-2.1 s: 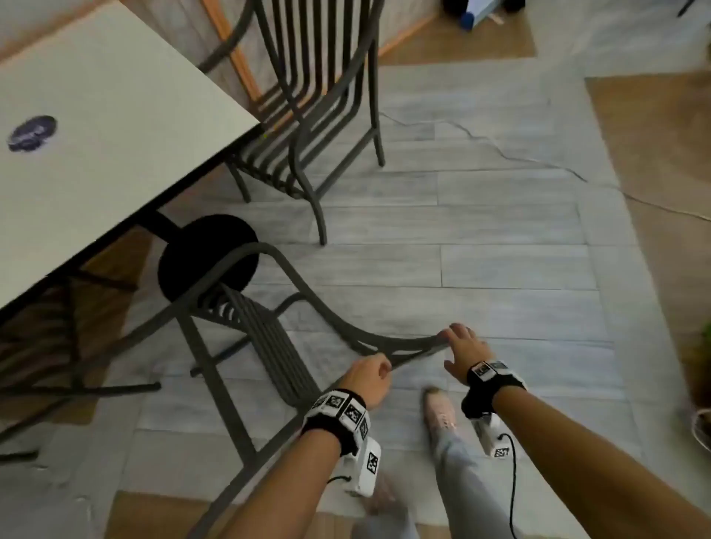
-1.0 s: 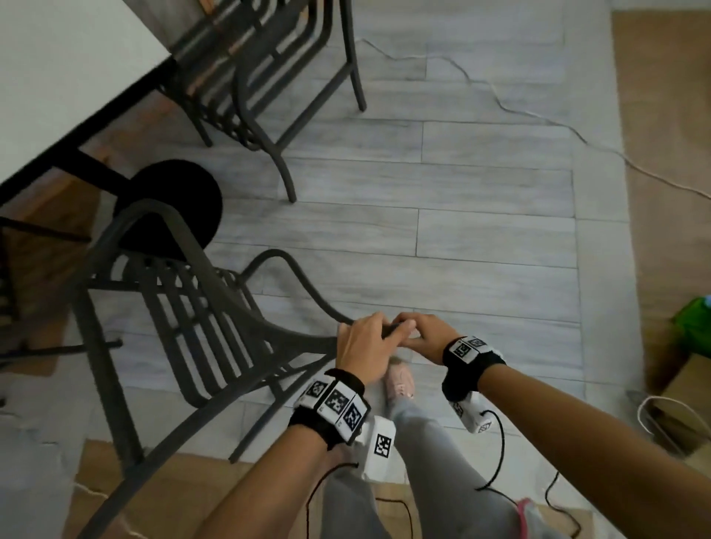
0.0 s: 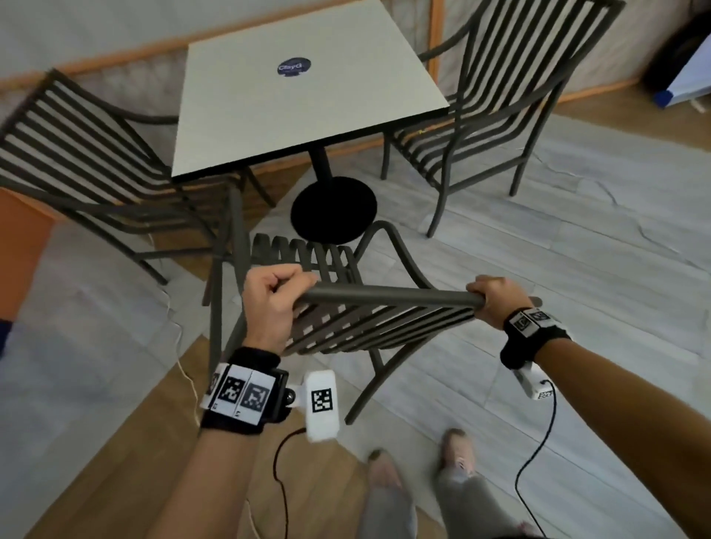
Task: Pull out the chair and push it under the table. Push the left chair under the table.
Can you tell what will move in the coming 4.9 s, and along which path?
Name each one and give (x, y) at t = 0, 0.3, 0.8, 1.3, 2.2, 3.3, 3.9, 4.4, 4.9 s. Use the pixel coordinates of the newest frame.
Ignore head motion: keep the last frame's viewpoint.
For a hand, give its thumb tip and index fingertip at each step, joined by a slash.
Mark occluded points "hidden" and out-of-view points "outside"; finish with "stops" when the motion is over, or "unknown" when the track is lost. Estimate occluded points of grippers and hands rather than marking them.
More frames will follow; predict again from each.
dark metal slatted armchair: (328, 306) (321, 301) (344, 298) (351, 321) (343, 293) (324, 211) (309, 223) stops
dark metal slatted armchair: (128, 189) (128, 189) (128, 189) (128, 189) (128, 189) (128, 189) (128, 189) (128, 189) (115, 179)
left hand: (314, 271)/(307, 301) (246, 287)/(255, 299) (216, 328)/(228, 342) (233, 392)/(245, 387) (257, 359)/(270, 354) (250, 224)/(253, 224) (179, 209)/(180, 199) (86, 213)/(98, 209) (93, 214)/(102, 201)
right hand: (480, 309)/(469, 304) (466, 295)/(458, 288) (437, 300)/(435, 294) (414, 354)/(425, 353) (430, 307)/(424, 311) (374, 191)/(378, 192) (236, 184)/(237, 185) (101, 190)/(104, 194) (145, 212)/(134, 202)

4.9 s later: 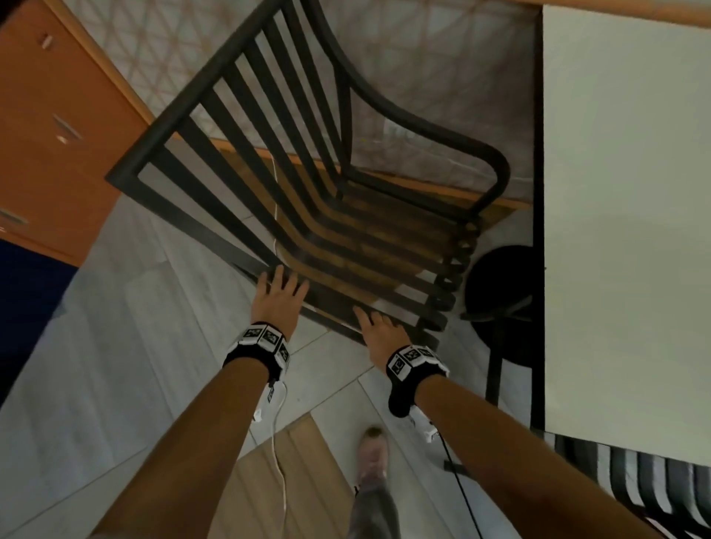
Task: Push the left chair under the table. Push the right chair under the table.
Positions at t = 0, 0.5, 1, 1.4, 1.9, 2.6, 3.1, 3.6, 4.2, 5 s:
dark metal slatted armchair: (322, 222) (353, 222) (360, 197) (358, 208) (370, 206) (522, 291) stops
left hand: (288, 306)/(304, 278) (319, 344)/(345, 315) (347, 301)/(360, 272) (333, 314)/(352, 295) (343, 319)/(355, 294) (703, 443)/(686, 409) outside outside outside outside
right hand: (376, 343)/(358, 306) (437, 351)/(423, 323) (444, 320)/(432, 292) (443, 338)/(430, 312) (452, 352)/(442, 313) outside outside outside outside outside

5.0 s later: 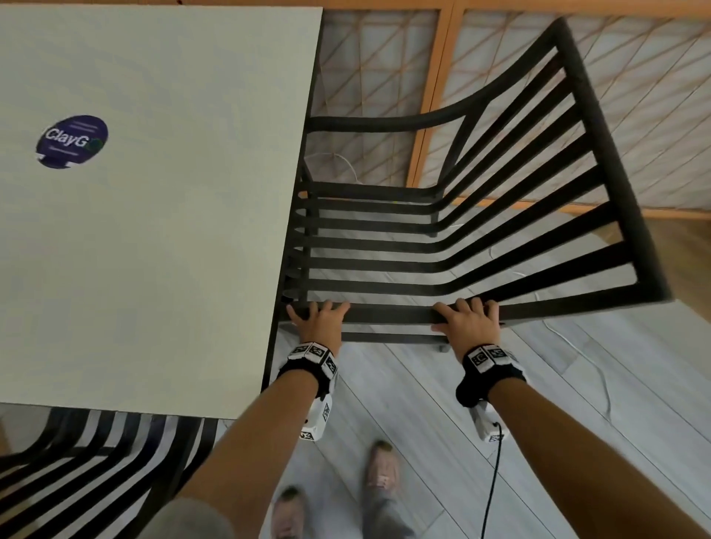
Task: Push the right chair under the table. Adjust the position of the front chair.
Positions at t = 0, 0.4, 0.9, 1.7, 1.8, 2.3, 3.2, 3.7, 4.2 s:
dark metal slatted armchair: (94, 467) (94, 467) (94, 467) (94, 467) (94, 467) (83, 454) (89, 458) (91, 465) (81, 467)
dark metal slatted armchair: (450, 233) (446, 249) (450, 241) (460, 238) stops
left hand: (326, 330)/(347, 301) (315, 338)/(334, 318) (322, 336)/(338, 315) (253, 531)/(287, 460) outside/(205, 533) outside outside outside outside
right hand: (432, 323)/(437, 307) (422, 344)/(428, 327) (428, 338)/(433, 321) (335, 460)/(333, 408) (292, 495)/(290, 440) outside outside outside outside

